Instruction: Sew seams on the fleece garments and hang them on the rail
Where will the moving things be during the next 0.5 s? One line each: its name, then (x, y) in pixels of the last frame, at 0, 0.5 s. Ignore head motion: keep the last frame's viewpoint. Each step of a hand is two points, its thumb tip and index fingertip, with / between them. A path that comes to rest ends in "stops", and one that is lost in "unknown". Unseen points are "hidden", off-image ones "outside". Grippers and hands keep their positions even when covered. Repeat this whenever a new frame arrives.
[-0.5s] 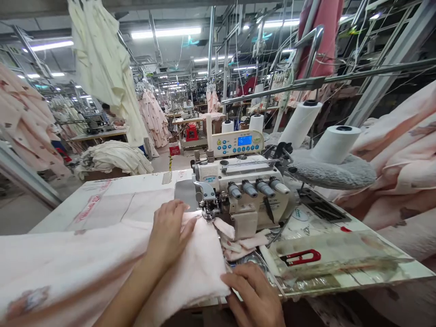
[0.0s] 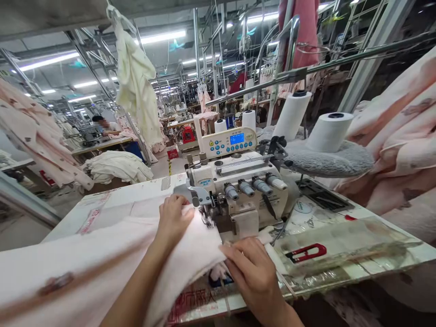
left hand: (189, 208)/(189, 208) (184, 189)/(183, 188)
right hand: (230, 252)/(220, 249) (226, 242)/(220, 241)

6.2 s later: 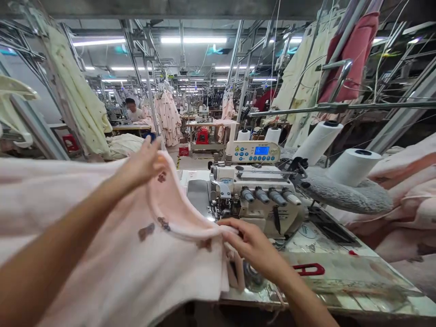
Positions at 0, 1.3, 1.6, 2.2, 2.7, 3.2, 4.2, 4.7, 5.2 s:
pink fleece garment with bear print: (116, 245) (135, 236) (125, 241) (133, 241) (133, 243) (136, 241) (135, 242) (128, 247) (122, 256)
right hand: (225, 235)/(220, 237) (238, 222)/(238, 220) (221, 248)/(219, 254) (231, 245)/(221, 221) (228, 242)/(228, 226) (228, 241)/(230, 223) (229, 237)/(233, 217) (225, 264)/(224, 260) (228, 273)/(214, 276)

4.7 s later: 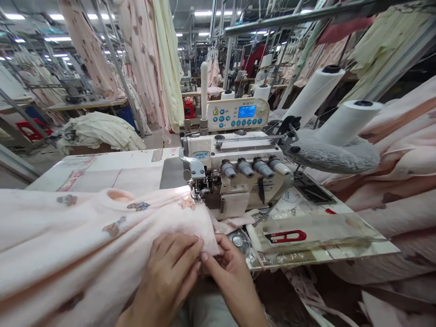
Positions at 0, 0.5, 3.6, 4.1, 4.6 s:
pink fleece garment with bear print: (95, 245) (86, 259) (48, 280) stops
right hand: (200, 252)/(201, 246) (200, 267)/(187, 268) (259, 278)/(251, 255) unknown

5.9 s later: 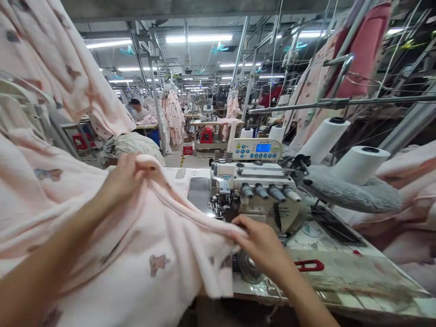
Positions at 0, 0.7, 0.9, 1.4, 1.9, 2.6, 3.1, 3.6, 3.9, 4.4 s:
pink fleece garment with bear print: (116, 241) (147, 214) (150, 212) (144, 218) (144, 218) (160, 214) (157, 222) (148, 228) (148, 226) (136, 220)
left hand: (147, 176)/(152, 168) (213, 215)/(214, 218) (213, 215)/(213, 219) (211, 212)/(211, 215) (210, 209)/(211, 215) (213, 209)/(212, 215) (212, 239)/(221, 230) (213, 257)/(221, 260) (216, 267)/(227, 264) (207, 210)/(205, 205)
right hand: (233, 235)/(232, 235) (229, 215)/(229, 221) (231, 216)/(229, 219) (233, 214)/(228, 215) (223, 239)/(219, 254) (231, 236)/(220, 221) (223, 254)/(223, 247) (224, 263)/(223, 273) (233, 267)/(228, 289) (238, 266)/(230, 265)

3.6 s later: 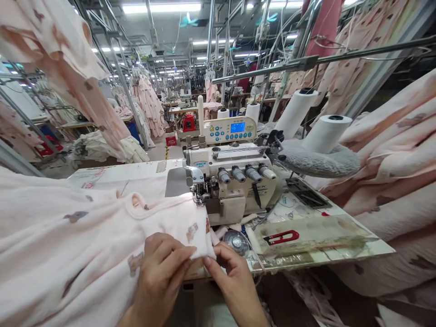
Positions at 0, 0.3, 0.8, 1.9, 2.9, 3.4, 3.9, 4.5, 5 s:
pink fleece garment with bear print: (92, 245) (91, 243) (79, 236) (38, 253) outside stops
pink fleece garment with bear print: hidden hidden hidden hidden hidden (52, 323) (3, 308) (23, 319) (76, 283)
left hand: (188, 254)/(197, 254) (193, 263)/(204, 257) (184, 202)/(182, 197) (164, 177)/(160, 176) (107, 276)/(128, 257) unknown
right hand: (203, 255)/(203, 265) (211, 258)/(209, 280) (218, 254)/(209, 256) (194, 253)/(189, 250) unknown

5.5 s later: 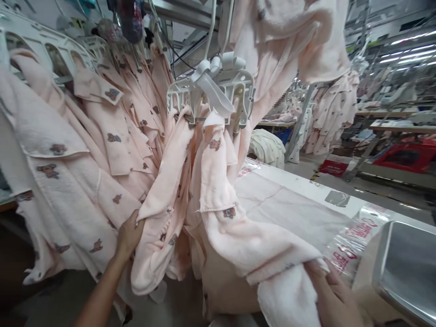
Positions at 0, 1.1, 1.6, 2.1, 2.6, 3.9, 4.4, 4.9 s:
pink fleece garment with bear print: (204, 213) (233, 235) (233, 208) (237, 222) (243, 231) (247, 232) (248, 233) (256, 239)
left hand: (143, 218)/(144, 218) (428, 168)/(401, 145) outside outside outside outside outside outside
right hand: (306, 256)/(303, 248) outside outside outside outside outside outside outside

